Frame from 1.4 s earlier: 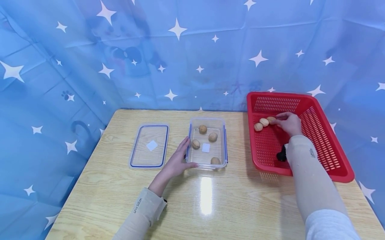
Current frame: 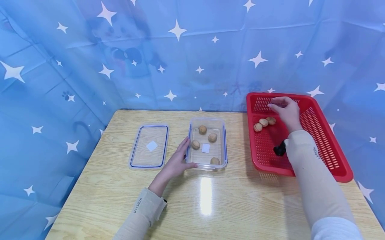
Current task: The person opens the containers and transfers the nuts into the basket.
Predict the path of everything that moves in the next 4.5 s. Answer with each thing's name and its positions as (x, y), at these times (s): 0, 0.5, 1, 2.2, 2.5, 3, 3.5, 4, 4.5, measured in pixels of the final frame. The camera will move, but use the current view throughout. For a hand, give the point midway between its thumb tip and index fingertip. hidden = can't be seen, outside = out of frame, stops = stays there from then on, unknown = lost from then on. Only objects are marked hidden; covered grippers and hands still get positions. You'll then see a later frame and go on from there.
right hand: (276, 101) (273, 96) (267, 91) (240, 98) (233, 104) (225, 114) (219, 120) (213, 127) (207, 134)

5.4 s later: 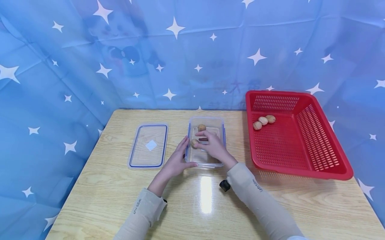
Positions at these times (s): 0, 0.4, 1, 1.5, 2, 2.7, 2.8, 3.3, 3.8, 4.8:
brown walnut: (194, 143) (194, 143) (194, 145) (193, 145) (193, 149) (193, 147) (193, 146) (195, 140) (200, 129) (246, 94)
right hand: (200, 139) (198, 142) (199, 144) (198, 145) (198, 148) (197, 147) (197, 146) (200, 139) (205, 129) (252, 93)

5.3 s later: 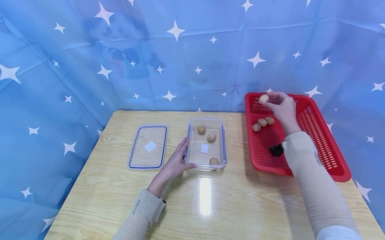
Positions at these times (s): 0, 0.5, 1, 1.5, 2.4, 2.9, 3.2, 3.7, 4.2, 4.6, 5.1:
brown walnut: (263, 99) (271, 114) (271, 120) (271, 127) stops
right hand: (270, 97) (277, 112) (277, 119) (276, 126) (282, 107) (270, 96) (257, 93) (222, 112) (206, 124) (204, 129) (202, 134)

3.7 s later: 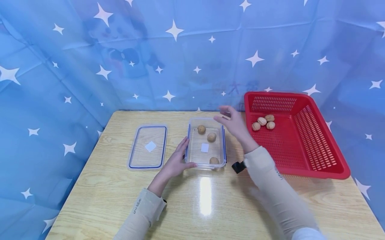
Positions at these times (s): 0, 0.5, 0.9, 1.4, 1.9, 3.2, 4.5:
brown walnut: (202, 129) (202, 129) (202, 129) (196, 132) (195, 134) (195, 134) (215, 114)
right hand: (222, 111) (206, 124) (203, 129) (202, 133) (201, 135) (198, 134) (220, 113)

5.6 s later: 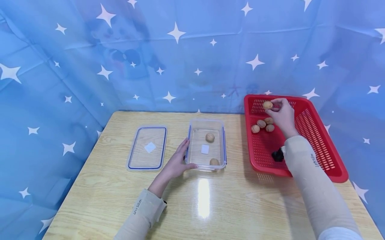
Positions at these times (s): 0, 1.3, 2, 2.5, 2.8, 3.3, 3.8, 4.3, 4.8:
brown walnut: (268, 105) (273, 124) stops
brown walnut: (214, 163) (214, 163) (214, 163) (214, 163) (214, 163) (214, 163) (214, 163) (201, 160) (195, 160)
right hand: (274, 105) (284, 120) (280, 102) (265, 95) (249, 99) (219, 126) (204, 156) (204, 162) (200, 158)

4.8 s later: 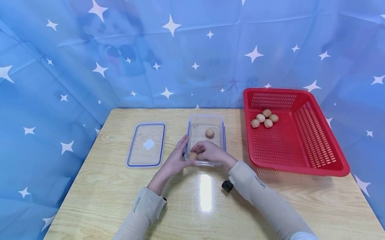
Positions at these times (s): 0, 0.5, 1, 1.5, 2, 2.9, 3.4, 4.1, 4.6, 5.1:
brown walnut: (194, 157) (192, 157) (192, 154) (191, 143) (204, 120) (261, 86) (267, 105) (266, 120) stops
right hand: (198, 155) (196, 155) (196, 152) (196, 141) (209, 117) (267, 84) (273, 102) (274, 116) (279, 109) (276, 97)

